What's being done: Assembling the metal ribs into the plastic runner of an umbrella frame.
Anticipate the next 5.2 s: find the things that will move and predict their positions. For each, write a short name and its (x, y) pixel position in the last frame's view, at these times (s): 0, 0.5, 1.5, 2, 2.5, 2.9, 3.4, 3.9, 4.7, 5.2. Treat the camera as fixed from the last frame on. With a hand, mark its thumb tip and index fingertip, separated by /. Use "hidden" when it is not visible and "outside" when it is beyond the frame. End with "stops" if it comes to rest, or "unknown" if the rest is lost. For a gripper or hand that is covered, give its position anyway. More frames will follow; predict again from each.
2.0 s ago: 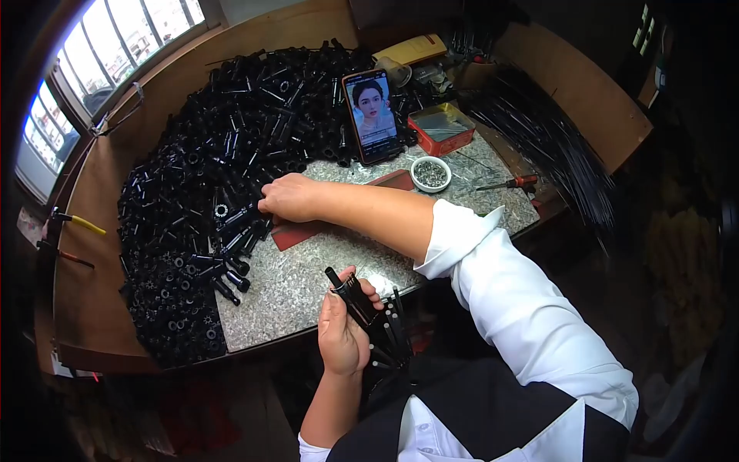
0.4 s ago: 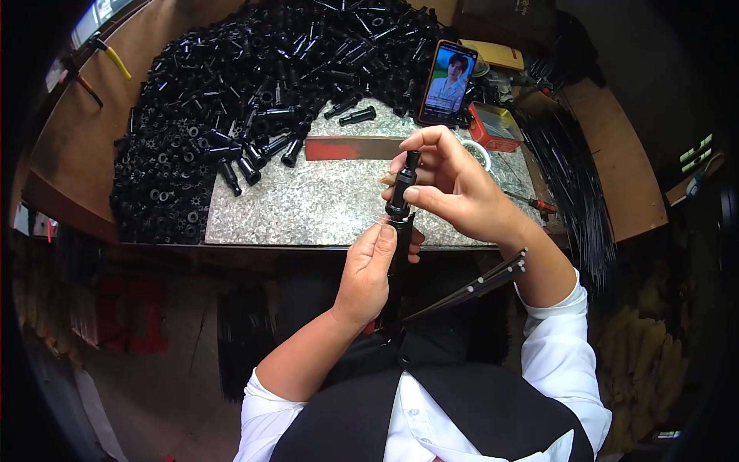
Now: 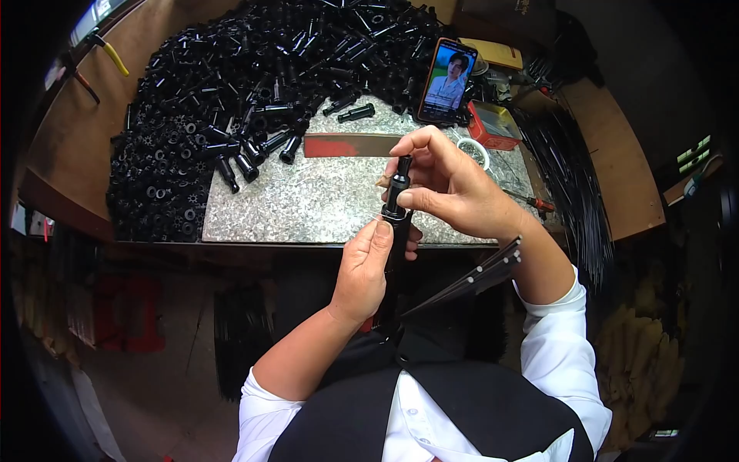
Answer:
bundle of black umbrella ribs: (393, 281) (390, 276) (388, 276) (384, 277) (349, 276) (349, 272) (337, 271) (318, 253) (289, 245) (280, 243)
black plastic runner: (398, 187) (392, 186) (373, 186) (360, 189) (336, 190) (330, 193) (313, 195) (304, 184) (283, 206) (277, 207)
left hand: (385, 221)/(414, 225) (375, 219)/(403, 217) (367, 219)/(393, 211) (357, 222)/(377, 204) (330, 224)/(357, 206) (332, 226)/(362, 202) (318, 226)/(350, 199) (288, 217)/(316, 196) (304, 232)/(287, 212) (292, 234)/(282, 210)
right hand: (403, 200)/(394, 157) (395, 214)/(393, 150) (384, 237)/(386, 208) (376, 236)/(385, 250) (368, 232)/(365, 258) (365, 236)/(355, 258) (356, 242)/(350, 262) (341, 244)/(349, 255) (311, 262)/(332, 255) (310, 258)/(326, 262)

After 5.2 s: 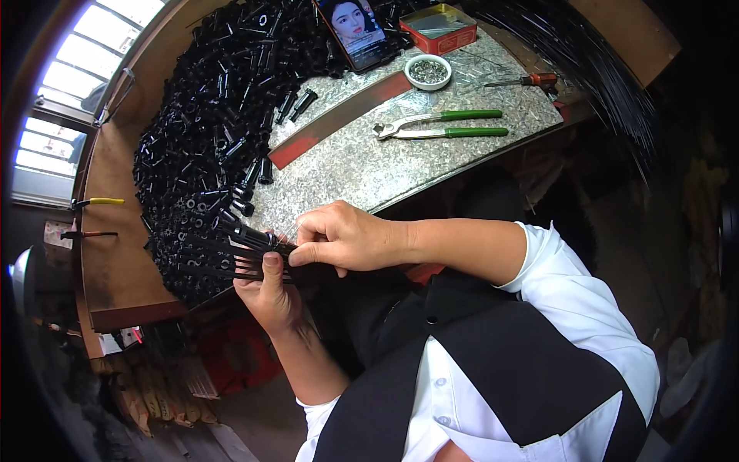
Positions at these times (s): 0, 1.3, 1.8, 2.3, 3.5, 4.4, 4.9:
bundle of black umbrella ribs: (268, 261) (255, 252) (257, 264) (261, 267) (270, 274) (278, 272) (291, 278)
black plastic runner: (251, 237) (243, 245) (247, 256) (251, 260) (256, 270) (268, 266) (289, 274)
green-handled pincers: (440, 125) (440, 125) (440, 125) (440, 125) (425, 115) (381, 205) (413, 276)
left hand: (271, 251)/(261, 234) (278, 241)/(259, 233) (284, 244)/(261, 241) (287, 245)/(267, 244) (303, 247)/(295, 251) (330, 283)/(290, 228) (345, 297)/(333, 248)
right hand: (295, 261)/(318, 255) (294, 256)/(302, 246) (293, 258)/(301, 239) (296, 265)/(301, 242) (438, 135)/(450, 122) (406, 200)/(398, 181) (446, 312)/(429, 296)

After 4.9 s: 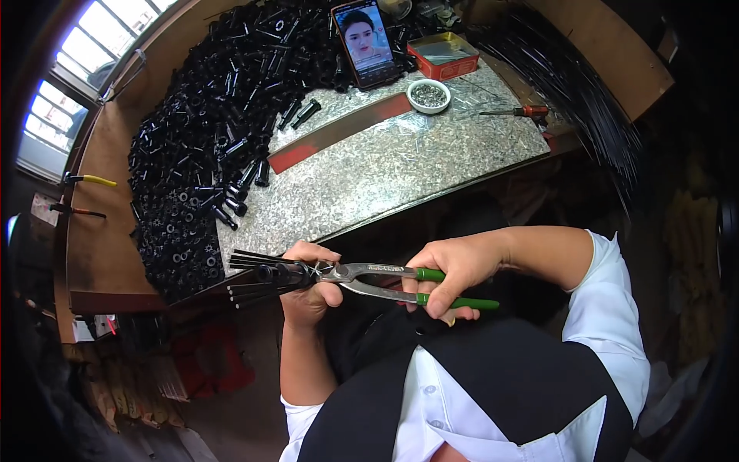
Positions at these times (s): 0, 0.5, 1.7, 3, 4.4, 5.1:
bundle of black umbrella ribs: (283, 278) (274, 268) (285, 261) (296, 257) (278, 255) (287, 275)
black plastic runner: (281, 274) (273, 266) (287, 256) (296, 253) (280, 251) (286, 270)
green-handled pincers: (402, 284) (392, 284) (388, 243) (398, 241) (391, 207) (410, 252)
left hand: (335, 300)/(324, 253) (321, 289)/(313, 252) (337, 290)/(331, 253) (362, 265)/(315, 249) (333, 267)/(312, 253) (325, 308)/(315, 255)
right hand: (431, 319)/(415, 305) (412, 308)/(414, 298) (420, 259)/(398, 240) (432, 235)/(425, 213) (415, 201)/(431, 189) (436, 264)/(444, 239)

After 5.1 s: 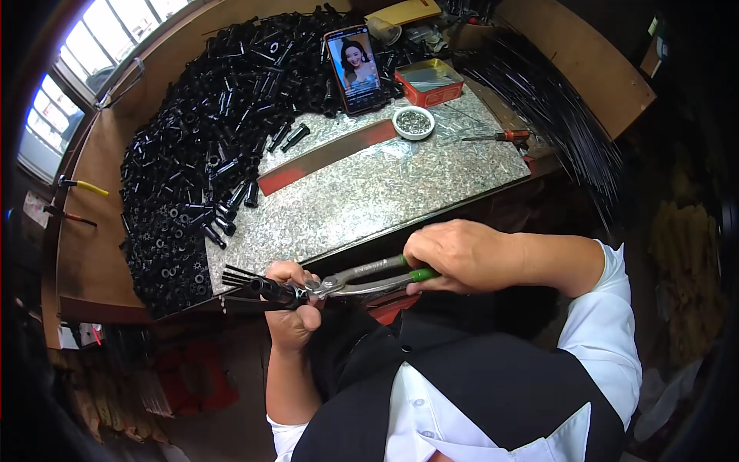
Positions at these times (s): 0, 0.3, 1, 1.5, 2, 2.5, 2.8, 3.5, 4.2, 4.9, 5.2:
bundle of black umbrella ribs: (275, 295) (283, 302) (268, 285) (292, 277) (283, 275) (270, 279) (277, 288) (280, 291) (282, 290) (313, 293) (306, 291)
black plastic runner: (274, 290) (294, 298) (277, 280) (300, 273) (290, 270) (272, 276) (285, 286) (288, 289) (292, 288) (321, 290) (315, 286)
green-handled pincers: (393, 274) (409, 303) (384, 259) (399, 258) (387, 267) (401, 186) (411, 118) (385, 128) (385, 107) (351, 209) (332, 234)
left hand: (311, 327)/(301, 276) (341, 328)/(331, 276) (325, 314)/(315, 265) (351, 305)/(333, 258) (338, 297)/(320, 255) (321, 287)/(297, 259) (332, 294)/(305, 265) (336, 293)/(309, 262) (338, 291)/(310, 260) (374, 301)/(334, 237) (368, 294)/(325, 240)
right hand: (417, 285)/(425, 261) (442, 336)/(422, 306) (418, 281)/(410, 244) (427, 267)/(397, 237) (392, 288)/(402, 272) (412, 202)/(415, 188) (426, 125)/(426, 115) (411, 131)/(410, 124) (401, 122)/(405, 119) (344, 239)/(345, 238) (336, 250)/(344, 241)

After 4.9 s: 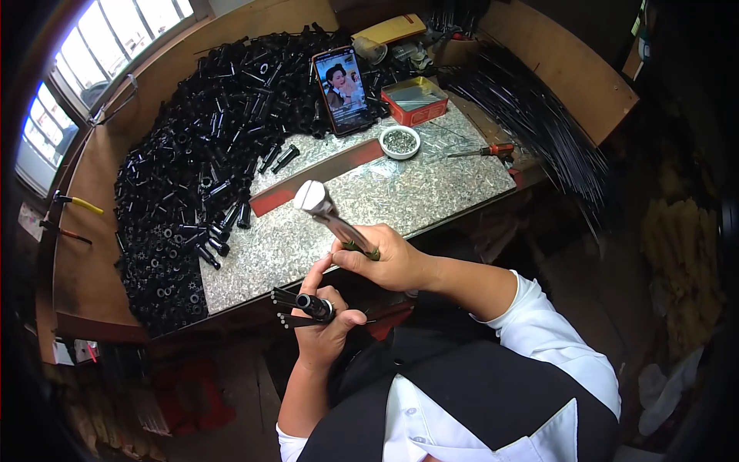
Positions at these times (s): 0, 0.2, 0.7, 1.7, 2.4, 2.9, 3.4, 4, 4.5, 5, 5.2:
bundle of black umbrella ribs: (307, 311) (301, 308) (274, 308) (267, 315) (267, 320) (239, 331) (252, 320) (261, 312) (264, 321) (250, 309) (229, 307)
black plastic runner: (315, 307) (309, 304) (280, 305) (276, 312) (272, 312) (249, 326) (261, 318) (268, 308) (274, 317) (257, 307) (234, 306)
green-handled pincers: (342, 229) (324, 253) (314, 274) (306, 289) (311, 307) (324, 297) (341, 297) (349, 296) (360, 302) (352, 296) (360, 249)
left hand: (367, 316)/(327, 255) (361, 310)/(317, 259) (320, 317)/(285, 262) (315, 329)/(280, 266) (319, 336)/(290, 269) (280, 346)/(277, 281) (301, 342)/(307, 297) (330, 319)/(305, 287) (324, 330)/(313, 303) (304, 296)/(293, 290) (261, 293)/(266, 297)
right hand: (336, 258)/(337, 256) (329, 269)/(336, 259) (316, 295)/(314, 286) (308, 312)/(306, 303) (307, 318)/(311, 307) (365, 307)/(336, 280) (385, 279)/(336, 265) (392, 292)/(341, 264) (401, 289)/(352, 268) (385, 299)/(343, 265) (374, 270)/(351, 230)

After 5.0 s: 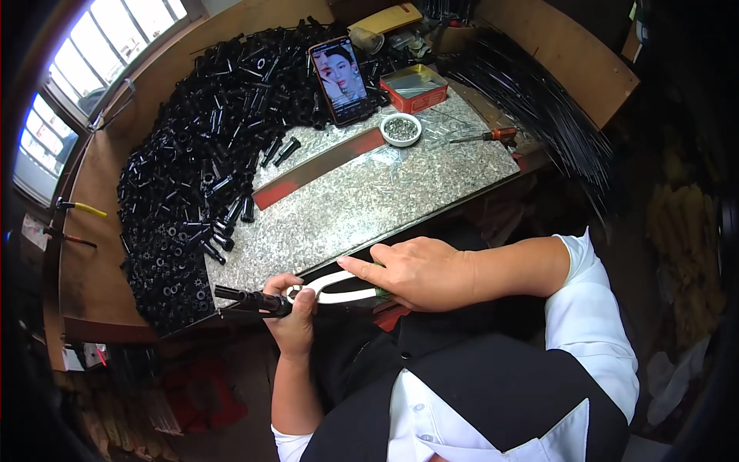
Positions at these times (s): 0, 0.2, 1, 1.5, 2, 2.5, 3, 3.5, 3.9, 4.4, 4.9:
bundle of black umbrella ribs: (256, 304) (234, 302) (446, 252) (336, 280) (337, 278) (323, 247) (319, 241) (319, 233) (324, 244) (336, 235) (335, 226)
black plastic runner: (263, 301) (239, 301) hidden hidden hidden hidden hidden hidden hidden hidden hidden
green-handled pincers: (358, 285) (365, 238) (406, 188) stops
left hand: (310, 288)/(299, 283) (266, 286)/(272, 290) (256, 289)/(304, 286) (271, 275)/(238, 226) (273, 242)/(264, 229) (280, 221)/(266, 223) (281, 227)/(278, 218) (287, 212)/(286, 204) (283, 208)/(292, 204) (167, 247)/(162, 247) (178, 246)/(171, 248)
right hand: (391, 288)/(348, 254) (379, 259)/(355, 219) (434, 287)/(413, 243) (364, 319)/(369, 303) (352, 317)/(347, 289) (304, 250)/(324, 237) (314, 246)/(325, 245) (317, 244)/(318, 235) (326, 241)/(318, 227) (329, 224)/(324, 211) (322, 223)/(335, 215)

